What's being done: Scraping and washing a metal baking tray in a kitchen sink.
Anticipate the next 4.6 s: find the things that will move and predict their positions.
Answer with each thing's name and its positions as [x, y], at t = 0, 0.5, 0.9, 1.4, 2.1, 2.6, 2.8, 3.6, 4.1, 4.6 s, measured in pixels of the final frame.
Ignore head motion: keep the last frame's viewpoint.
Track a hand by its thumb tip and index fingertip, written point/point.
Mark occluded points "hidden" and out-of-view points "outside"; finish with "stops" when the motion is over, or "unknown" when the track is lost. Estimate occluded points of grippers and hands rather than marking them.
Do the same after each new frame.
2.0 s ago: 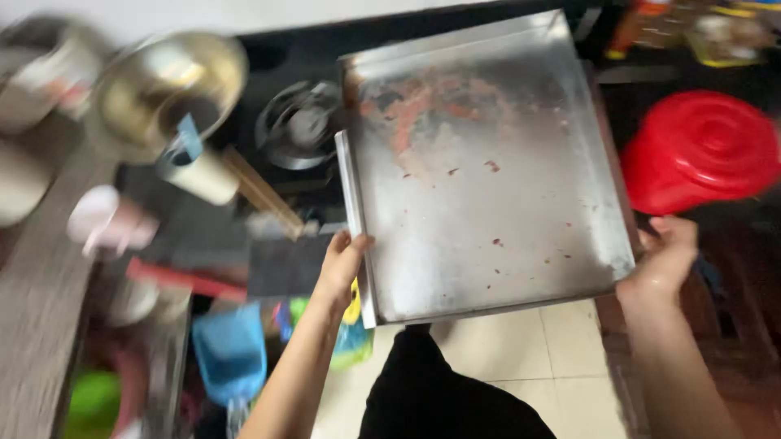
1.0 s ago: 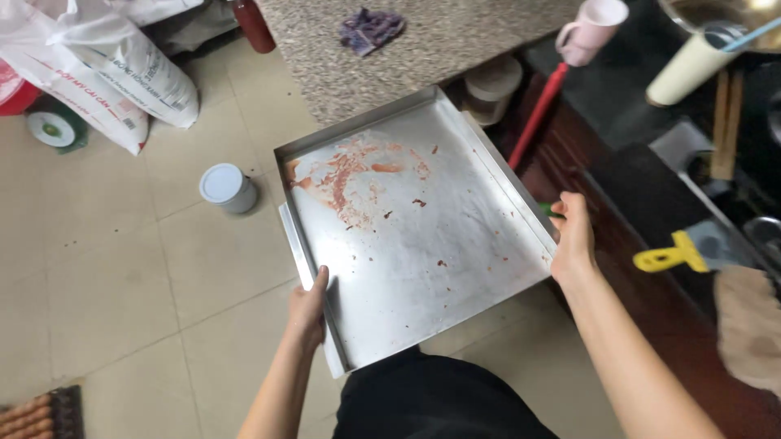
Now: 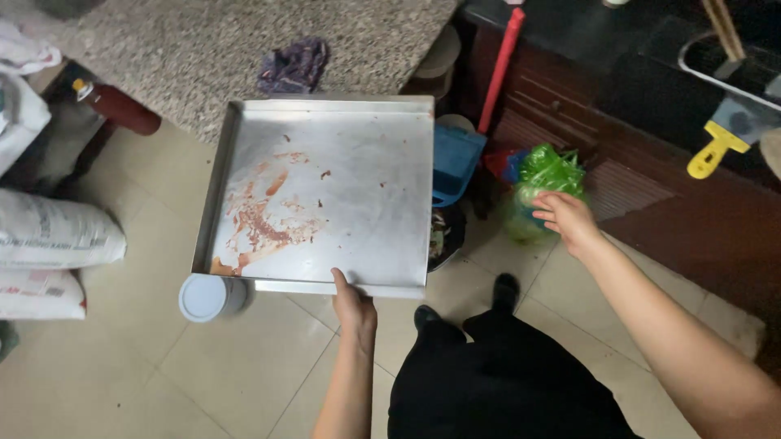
square metal baking tray: [323, 195] [348, 96] [348, 96] [348, 96] [344, 97] [321, 86] [316, 84] [308, 82] stops
yellow-handled scraper: [725, 137] [729, 135] [666, 139] [427, 105] [273, 103] [318, 72] [368, 20] [367, 9] [276, 20] [207, 29]
left hand: [332, 270]/[343, 264] [406, 169]/[409, 166] [449, 193]/[456, 189] [309, 196]/[308, 186] [266, 152]/[256, 148] [234, 120]/[224, 109] [225, 103]/[218, 94] stops
right hand: [546, 195]/[537, 194] [699, 166]/[686, 176] [631, 165]/[621, 169] [488, 103]/[478, 109] [309, 90]/[318, 86] [342, 96]/[352, 101] [378, 38]/[387, 40] [393, 28]/[400, 28] [318, 47]/[315, 28] [264, 60]/[252, 40]

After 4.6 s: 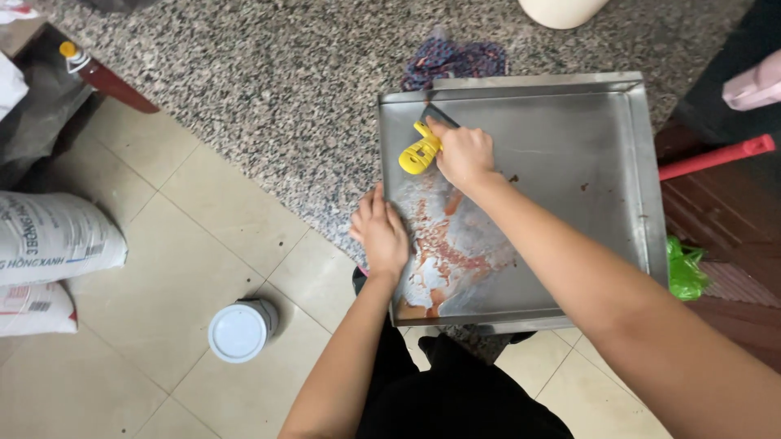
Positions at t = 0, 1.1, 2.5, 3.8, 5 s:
yellow-handled scraper: [426, 139] [432, 260] [538, 152] [654, 208] [488, 267]
right hand: [444, 149]/[431, 116] [437, 244]/[409, 232] [548, 171]/[549, 146] [639, 210]/[641, 212] [490, 273]/[470, 244]

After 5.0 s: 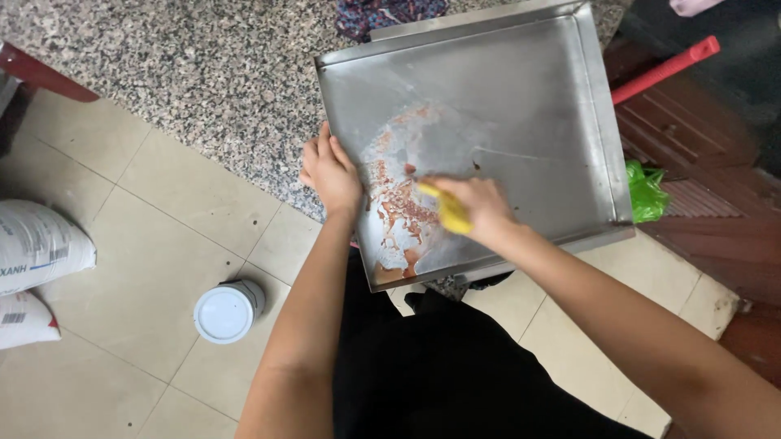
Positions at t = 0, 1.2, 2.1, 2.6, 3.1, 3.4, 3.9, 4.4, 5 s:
square metal baking tray: [472, 144] [478, 140] [474, 140] [478, 137] [477, 141] [476, 142] [475, 142] [475, 142] [473, 123]
yellow-handled scraper: [444, 205] [456, 195] [567, 207] [536, 215] [534, 206] [507, 203] [505, 204] [545, 188] [502, 190]
left hand: [334, 141]/[327, 125] [336, 138]/[328, 121] [337, 137]/[328, 122] [341, 136]/[331, 120] [337, 162]/[334, 143] [335, 163]/[333, 145] [337, 162]/[335, 144] [337, 154]/[331, 134] [337, 148]/[330, 130]
right hand: [446, 210]/[423, 184] [459, 216]/[455, 184] [562, 228]/[569, 201] [504, 223]/[509, 222] [499, 211]/[501, 188] [472, 207]/[474, 208] [467, 206]/[470, 204] [505, 194]/[509, 189] [468, 196]/[474, 189]

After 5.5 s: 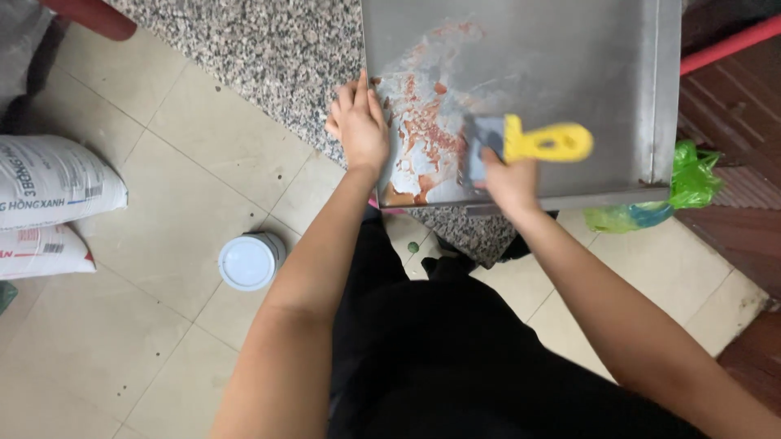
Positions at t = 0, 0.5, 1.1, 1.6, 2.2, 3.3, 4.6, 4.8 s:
yellow-handled scraper: [521, 143] [522, 147] [533, 150] [472, 103] [589, 127] [559, 75] outside [526, 15]
right hand: [485, 151]/[493, 139] [482, 157]/[488, 149] [490, 156]/[493, 150] [435, 110]/[454, 96] [536, 131]/[542, 121] [508, 84]/[519, 71] [532, 21]/[545, 4] [481, 44]/[498, 15]

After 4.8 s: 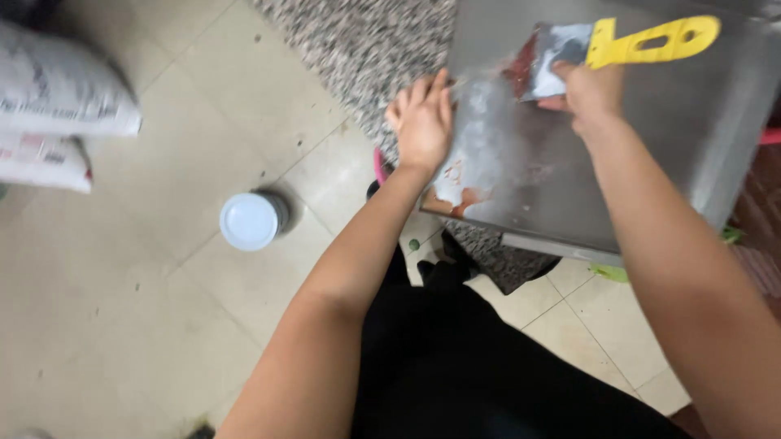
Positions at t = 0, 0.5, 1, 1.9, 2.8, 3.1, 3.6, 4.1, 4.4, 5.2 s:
square metal baking tray: [598, 119] [585, 103] [594, 103] [595, 108] [599, 120] [598, 115] [600, 116] [600, 124] stops
yellow-handled scraper: [614, 48] [587, 50] [559, 65] [648, 100] [530, 164] [649, 149] [537, 165] [632, 183] [648, 182] [612, 181]
right hand: [558, 65]/[583, 40] [538, 72]/[554, 48] [516, 94]/[528, 78] [592, 119]/[605, 111] [489, 168]/[493, 165] [589, 147]/[601, 141] [494, 172]/[503, 165] [584, 182]/[597, 179] [598, 181]/[609, 175] [574, 180]/[580, 182]

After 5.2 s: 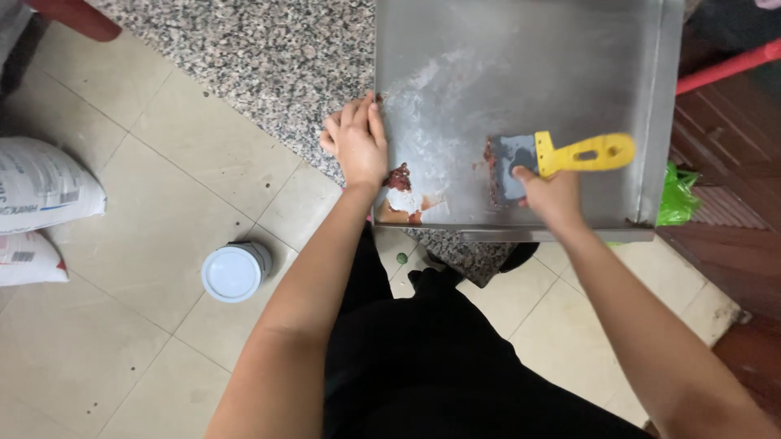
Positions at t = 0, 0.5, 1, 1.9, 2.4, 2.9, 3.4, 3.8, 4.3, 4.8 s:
yellow-handled scraper: [554, 159] [537, 151] [526, 155] [574, 183] [536, 168] [453, 170] [460, 145] [441, 39] [431, 110] [417, 172]
left hand: [373, 107]/[371, 94] [374, 107]/[372, 95] [375, 108]/[374, 96] [374, 109]/[374, 98] [372, 108]/[373, 98] [372, 110]/[372, 101] [366, 113]/[372, 105] [369, 117]/[373, 110] stops
right hand: [519, 166]/[526, 166] [505, 160]/[512, 153] [501, 165]/[510, 153] [530, 194]/[546, 189] [494, 181]/[501, 185] [421, 184]/[436, 190] [425, 164]/[438, 159] [419, 71]/[428, 65] [419, 140]/[412, 110] [413, 202]/[403, 176]

